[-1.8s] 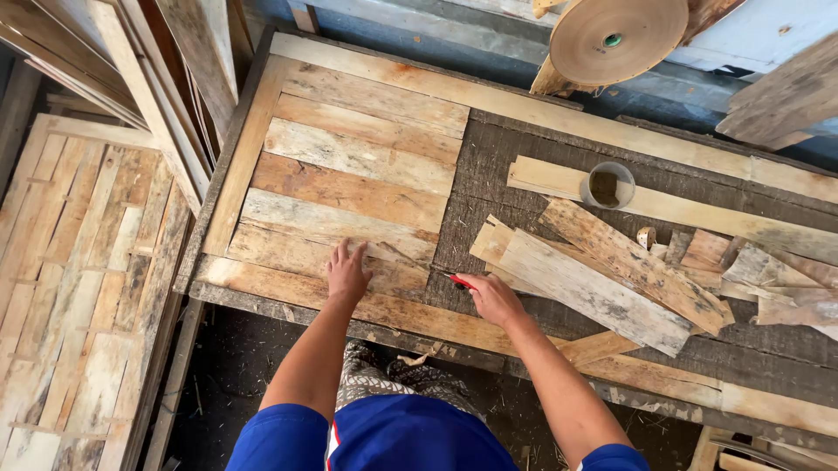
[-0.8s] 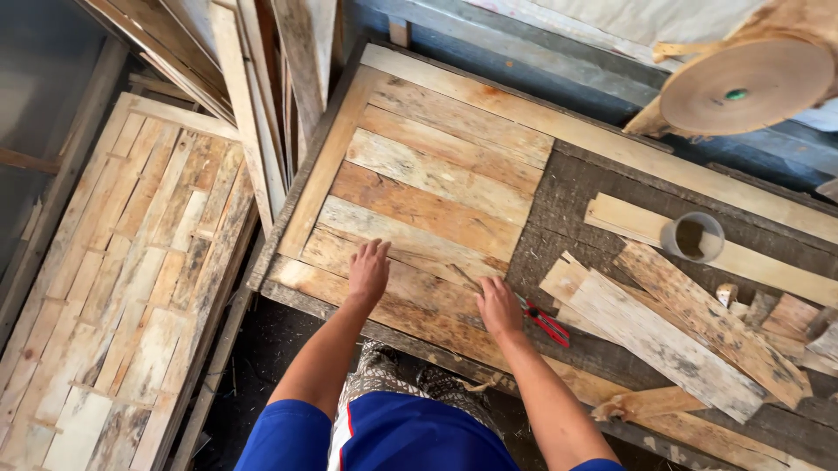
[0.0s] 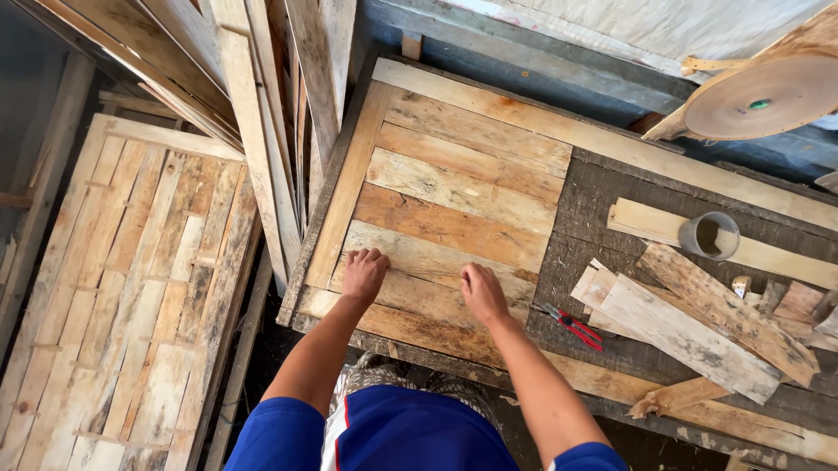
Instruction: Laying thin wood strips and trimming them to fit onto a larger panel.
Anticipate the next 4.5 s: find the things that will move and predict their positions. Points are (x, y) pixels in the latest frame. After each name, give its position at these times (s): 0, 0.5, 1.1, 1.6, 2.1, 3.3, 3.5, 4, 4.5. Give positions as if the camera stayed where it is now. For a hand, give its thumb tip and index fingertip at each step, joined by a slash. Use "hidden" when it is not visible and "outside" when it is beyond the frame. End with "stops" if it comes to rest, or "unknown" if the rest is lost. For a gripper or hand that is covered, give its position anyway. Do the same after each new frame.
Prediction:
red utility knife: (574, 327) (574, 327) (574, 327) (574, 327) (574, 327) (574, 327) (574, 327) (574, 327) (556, 319)
thin wood sliver: (465, 276) (451, 274) (449, 241) (478, 250) (490, 201) hidden hidden hidden hidden
left hand: (383, 266)/(387, 267) (386, 245)/(385, 242) (426, 243)/(423, 243) (474, 244)/(476, 245) (488, 199)/(487, 203) (489, 185)/(488, 182) (479, 211)/(478, 207) (467, 280)/(468, 274) (461, 317)/(460, 298)
right hand: (463, 279)/(465, 277) (450, 281)/(451, 277) (450, 258)/(454, 258) (478, 258)/(479, 258) (511, 212)/(510, 209) (553, 163)/(551, 157) (551, 206)/(549, 199) (558, 298)/(559, 287) (559, 331)/(564, 315)

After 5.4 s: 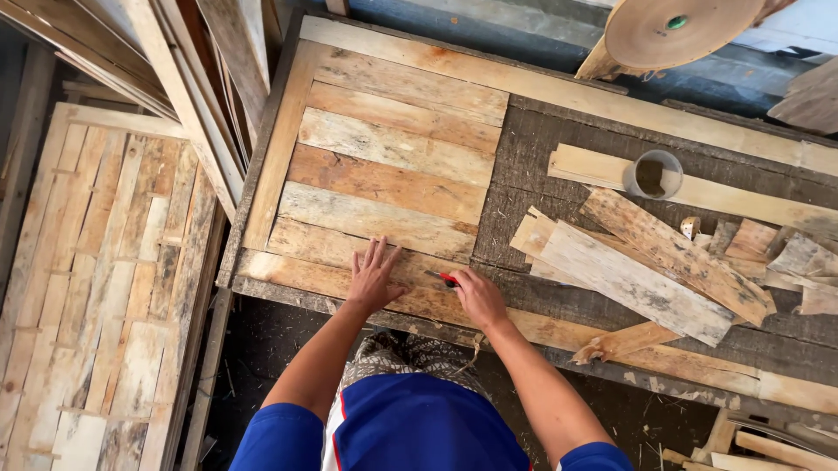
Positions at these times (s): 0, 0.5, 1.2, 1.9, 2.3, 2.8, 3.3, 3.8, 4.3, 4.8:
red utility knife: (449, 279) (449, 276) (467, 278) (477, 268) stops
left hand: (408, 293)/(399, 246) (407, 291)/(397, 244) (401, 276)/(400, 244) stops
right hand: (456, 287)/(451, 274) (458, 284)/(454, 272) (464, 285)/(473, 273) (468, 272)/(472, 273) (467, 270)/(473, 269) (461, 269)/(476, 274) (464, 273)/(478, 272) stops

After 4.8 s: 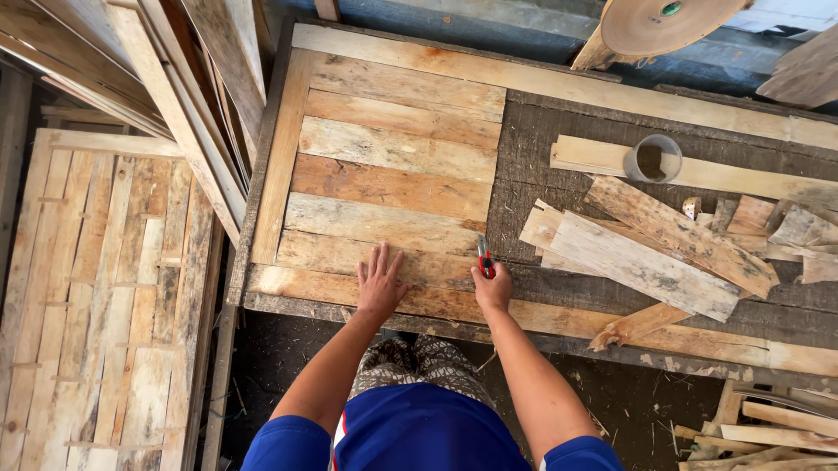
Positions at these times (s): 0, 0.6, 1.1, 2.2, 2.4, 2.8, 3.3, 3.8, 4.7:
red utility knife: (486, 263) (482, 264) (488, 262) (446, 261) stops
right hand: (473, 266)/(484, 266) (470, 270)/(483, 273) (475, 266)/(483, 267) (458, 267)/(448, 253) stops

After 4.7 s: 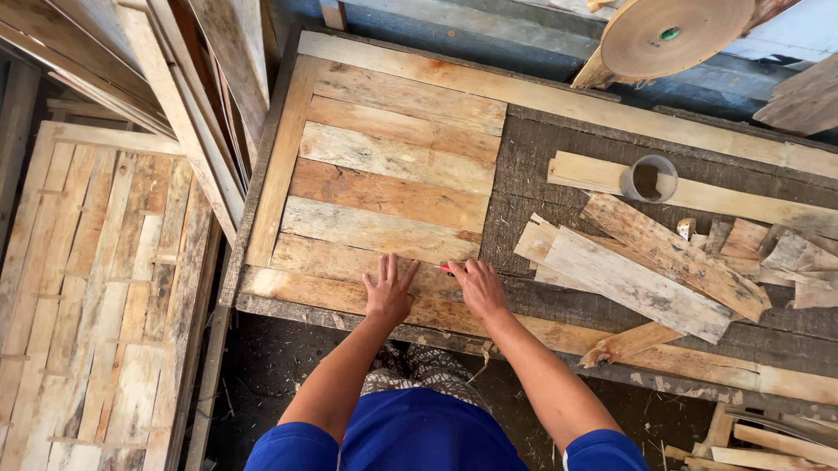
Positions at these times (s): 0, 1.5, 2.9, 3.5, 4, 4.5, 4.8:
red utility knife: (448, 270) (478, 277) (452, 266) (478, 273) (475, 290) (480, 288) (484, 284)
right hand: (473, 276)/(452, 261) (509, 287)/(482, 269) (457, 274)/(457, 263) (477, 280)/(482, 267) (474, 298)/(481, 290) (477, 297)/(485, 292) (479, 291)/(487, 291)

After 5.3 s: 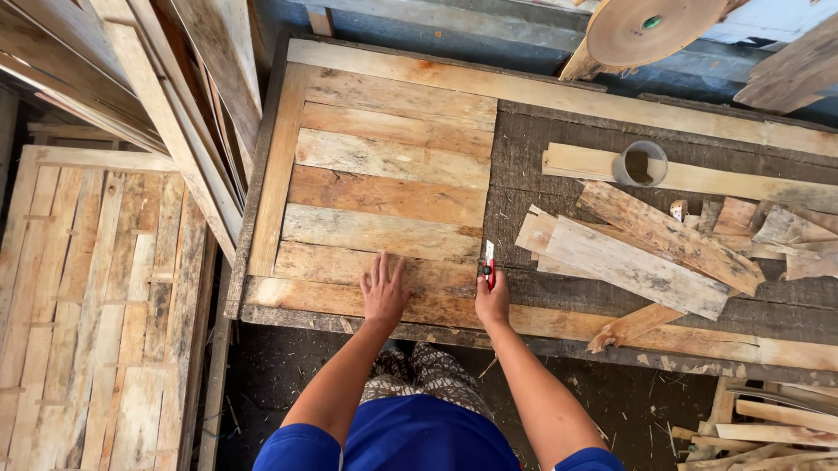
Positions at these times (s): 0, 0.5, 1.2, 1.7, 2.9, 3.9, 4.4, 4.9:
red utility knife: (490, 271) (441, 266) (441, 266) (440, 265) (442, 265) (463, 268) (483, 272) (512, 287)
right hand: (480, 276)/(485, 274) (465, 273)/(440, 257) (467, 273)/(440, 257) (465, 273)/(440, 257) (468, 270)/(444, 256) (488, 273)/(462, 259) (509, 279)/(484, 263) (521, 293)/(517, 284)

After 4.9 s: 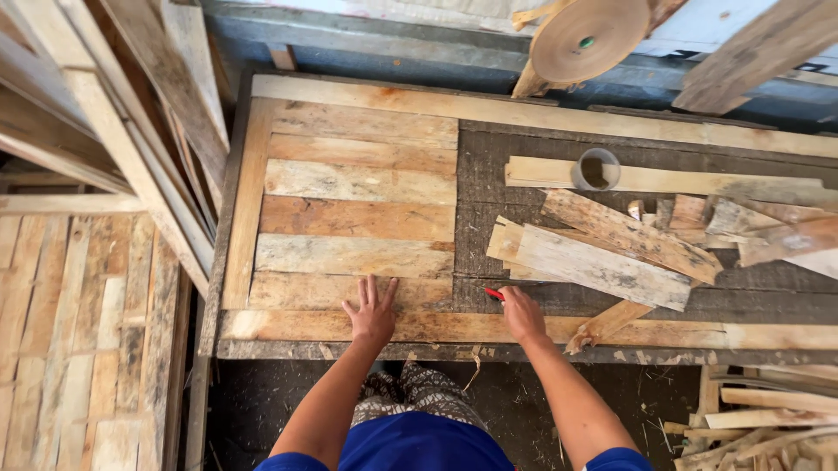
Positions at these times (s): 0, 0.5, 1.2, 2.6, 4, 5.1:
red utility knife: (496, 294) (498, 298) (525, 296) (536, 314) stops
clear plastic cup: (596, 171) (596, 171) (596, 171) (578, 177) (427, 187) (427, 187)
long pale wood strip: (681, 183) (681, 183) (681, 183) (681, 183) (681, 183) (755, 179)
left hand: (390, 313)/(393, 279) (386, 314)/(390, 281) (492, 302)/(478, 280) (497, 217)/(488, 238) (505, 193)/(492, 178) (551, 193)/(541, 180)
right hand: (506, 299)/(501, 291) (507, 309)/(504, 296) (550, 304)/(542, 295) (579, 197)/(573, 200) (590, 188)/(596, 170) (685, 186)/(680, 183)

